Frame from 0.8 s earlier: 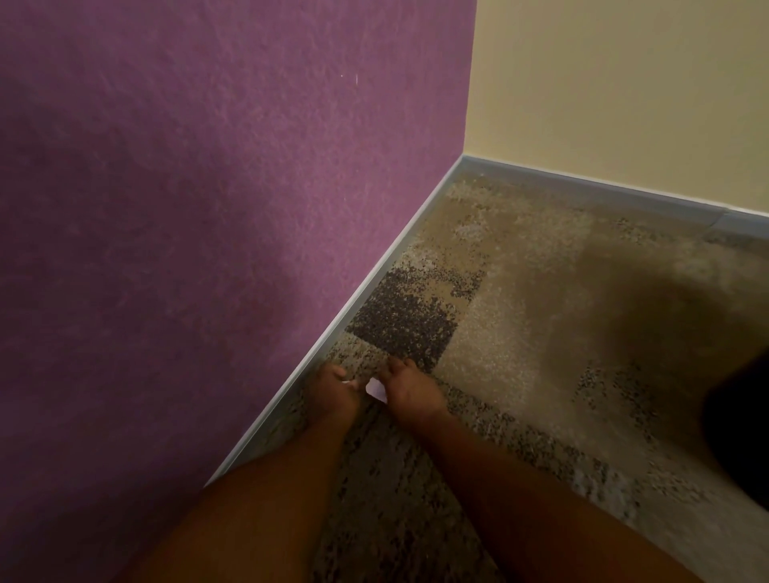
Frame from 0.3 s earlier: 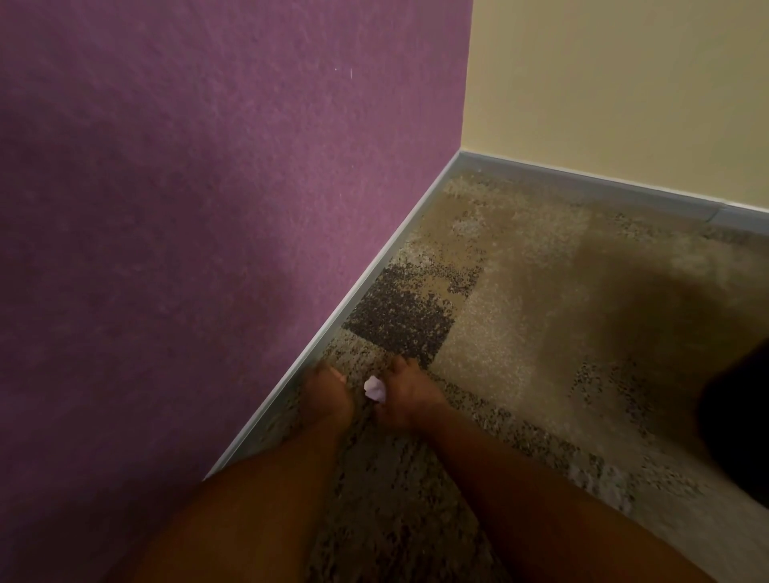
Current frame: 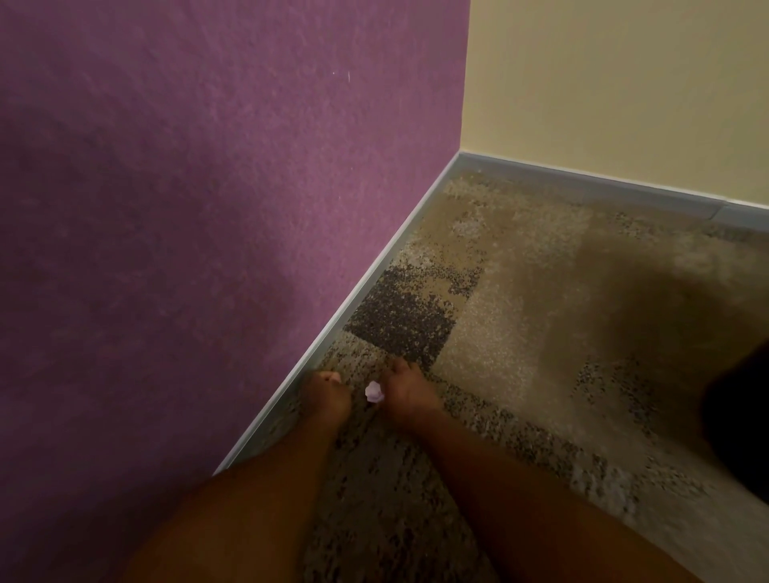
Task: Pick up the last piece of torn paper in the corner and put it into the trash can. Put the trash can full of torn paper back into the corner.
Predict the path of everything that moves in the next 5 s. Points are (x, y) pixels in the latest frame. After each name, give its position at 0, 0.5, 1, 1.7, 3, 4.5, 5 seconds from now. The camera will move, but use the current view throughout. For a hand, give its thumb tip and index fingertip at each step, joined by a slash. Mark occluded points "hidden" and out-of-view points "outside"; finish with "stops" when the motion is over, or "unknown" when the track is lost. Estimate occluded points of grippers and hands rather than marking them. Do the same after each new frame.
small torn white paper scrap: (374, 392) (379, 403) (383, 417) (452, 335) outside hidden hidden
black trash can filled with torn paper: (740, 418) (740, 418) (740, 418) (740, 418) (740, 418) outside outside
left hand: (333, 382)/(339, 384) (343, 380)/(347, 374) (363, 378)/(367, 373) (432, 323)/(432, 321) outside outside outside
right hand: (383, 388)/(386, 380) (378, 399)/(392, 409) (380, 410)/(386, 399) (448, 338)/(457, 343) outside outside outside

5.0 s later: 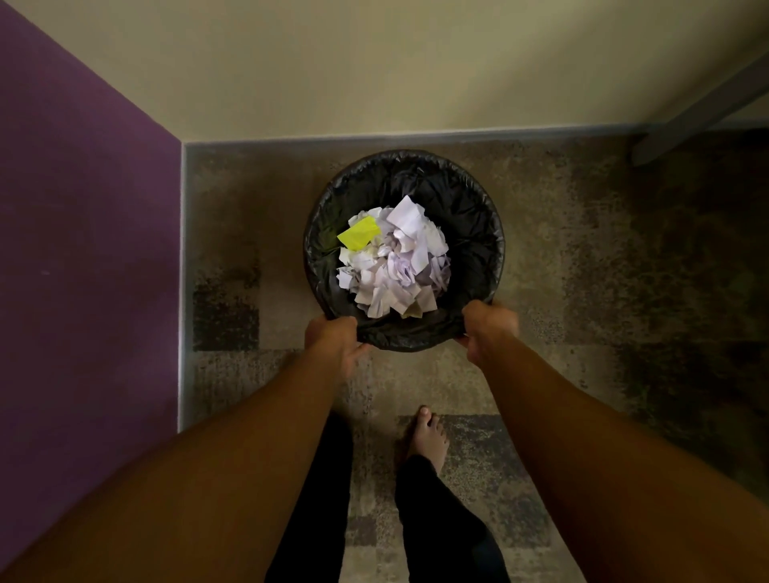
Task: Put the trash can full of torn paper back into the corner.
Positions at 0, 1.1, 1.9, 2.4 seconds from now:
black trash can filled with torn paper: (404, 250) (251, 179) (231, 179) (214, 179)
left hand: (356, 325)/(353, 321) (177, 233)/(180, 235) (159, 223)/(163, 231) (124, 196)/(125, 206)
right hand: (464, 311)/(469, 302) (262, 190)/(268, 178) (232, 179)/(249, 177) (179, 166)/(199, 142)

